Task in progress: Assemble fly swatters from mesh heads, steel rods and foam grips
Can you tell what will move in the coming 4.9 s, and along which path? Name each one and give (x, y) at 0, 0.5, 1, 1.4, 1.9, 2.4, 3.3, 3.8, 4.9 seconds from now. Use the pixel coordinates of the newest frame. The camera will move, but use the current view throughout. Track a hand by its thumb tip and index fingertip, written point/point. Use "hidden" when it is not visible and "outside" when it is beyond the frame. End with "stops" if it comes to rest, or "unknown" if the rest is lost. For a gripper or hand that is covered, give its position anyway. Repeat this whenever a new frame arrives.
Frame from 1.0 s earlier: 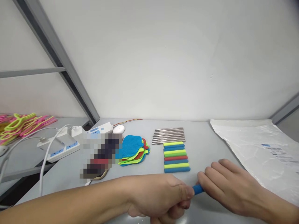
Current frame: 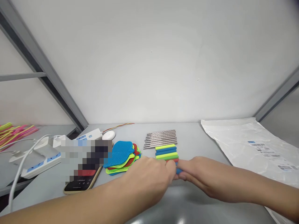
blue foam grip: (187, 172) (187, 175) (191, 177) (189, 164) (189, 168) (189, 171) (188, 149) (171, 157) (167, 182)
telescopic steel rod: hidden hidden (169, 181) (168, 178) (168, 175) (167, 173) (181, 190) (182, 204) (164, 129)
left hand: (156, 178)/(164, 180) (175, 182)/(163, 199) (184, 182)/(166, 193) (176, 169)/(168, 183) (172, 174)/(172, 177) (170, 175)/(164, 184) (168, 194)/(171, 196) (171, 200)/(169, 196) (157, 129)/(158, 132)
right hand: (180, 177)/(184, 184) (188, 176)/(190, 181) (191, 173)/(189, 171) (190, 165)/(188, 167) (186, 178)/(196, 187) (192, 170)/(190, 175) (185, 151)/(179, 146) (167, 158)/(165, 156) (165, 188)/(166, 179)

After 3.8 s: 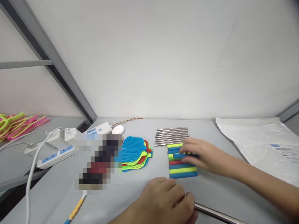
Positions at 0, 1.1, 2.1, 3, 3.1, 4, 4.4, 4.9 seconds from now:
blue foam grip: (186, 156) (181, 181) (180, 180) (181, 179) (182, 180) (186, 183) stops
telescopic steel rod: (206, 211) (179, 126) (174, 125) (174, 124) (176, 124) (169, 127) stops
left hand: (192, 205)/(189, 201) (172, 126)/(172, 129) (171, 125)/(173, 126) (169, 124)/(174, 125) (171, 123)/(177, 123) (173, 199)/(178, 181) stops
right hand: (183, 158)/(181, 156) (181, 188)/(182, 179) (177, 189)/(182, 179) (178, 189)/(180, 176) (180, 187)/(180, 175) (165, 127)/(165, 126) (165, 132)/(165, 130) (170, 131)/(169, 129)

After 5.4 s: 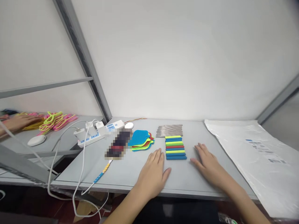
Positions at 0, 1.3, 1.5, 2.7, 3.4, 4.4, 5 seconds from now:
blue mesh swatter head: (139, 138) (139, 138) (139, 138) (140, 137) (140, 134) (162, 175) (149, 168)

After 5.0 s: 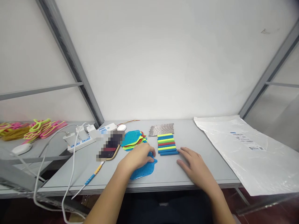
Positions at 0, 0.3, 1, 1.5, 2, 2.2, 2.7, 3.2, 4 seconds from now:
telescopic steel rod: (162, 124) (162, 124) (162, 124) (162, 124) (162, 124) (162, 124) (163, 123) (175, 113) (167, 132)
blue mesh swatter head: (143, 168) (144, 162) (143, 164) stops
left hand: (153, 160)/(155, 157) (150, 156)/(157, 157) (145, 148)/(142, 133) (146, 140)/(143, 128) (158, 132)/(156, 127) (168, 140)/(168, 138) (172, 150)/(169, 144) (167, 139)/(166, 138) (165, 137)/(165, 138)
right hand: (180, 160)/(177, 150) (180, 160)/(179, 149) (180, 161)/(180, 152) (180, 160)/(179, 152) (177, 124)/(175, 125) (174, 120)/(172, 120) (173, 122)/(172, 123) (184, 110)/(182, 114) (181, 127)/(179, 128)

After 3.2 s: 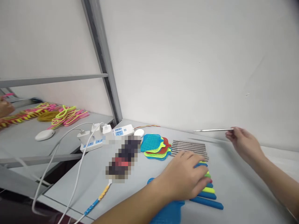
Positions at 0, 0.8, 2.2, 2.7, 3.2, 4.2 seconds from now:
blue foam grip: (207, 203) (207, 203) (225, 179) (222, 178) (212, 183) (222, 179)
telescopic steel rod: (215, 130) (214, 173) (194, 160) (193, 161) (192, 171) (198, 168)
left hand: (210, 184)/(205, 176) (205, 176)/(202, 173) (185, 150)/(174, 159) (183, 151)/(174, 159) (195, 164)/(185, 172) (195, 167)/(187, 168)
right hand: (232, 129)/(224, 132) (237, 167)/(231, 166) (217, 179)/(218, 178) (216, 177)/(214, 174) (204, 181)/(206, 182) (215, 179)/(215, 177)

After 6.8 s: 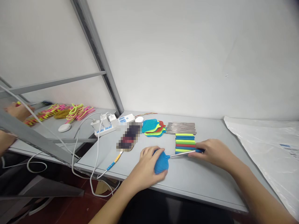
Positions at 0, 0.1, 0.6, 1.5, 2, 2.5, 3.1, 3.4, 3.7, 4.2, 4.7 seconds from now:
blue foam grip: (204, 151) (205, 149) (202, 151) (209, 164) (201, 171) (194, 178) (204, 173) (207, 160) (206, 152) (221, 162) (230, 161)
telescopic steel rod: (183, 154) (185, 152) (182, 155) (189, 145) (185, 150) (181, 155) (178, 141) (190, 135) (188, 124) (187, 120) (177, 117)
blue mesh swatter head: (158, 162) (159, 162) (158, 164) (157, 119) (159, 134) (163, 123) (149, 105) (168, 100) (167, 88) (157, 75) (143, 73)
left hand: (164, 170)/(166, 150) (164, 170)/(166, 150) (166, 175)/(166, 153) (160, 157)/(171, 163) (164, 143)/(182, 147) (171, 136)/(184, 142) (160, 114)/(166, 119) (183, 120)/(190, 128) (182, 107)/(187, 118) (184, 107)/(192, 114) (165, 100)/(169, 106)
right hand: (190, 153)/(196, 153) (191, 152)/(197, 151) (189, 154)/(193, 152) (200, 160)/(198, 164) unknown

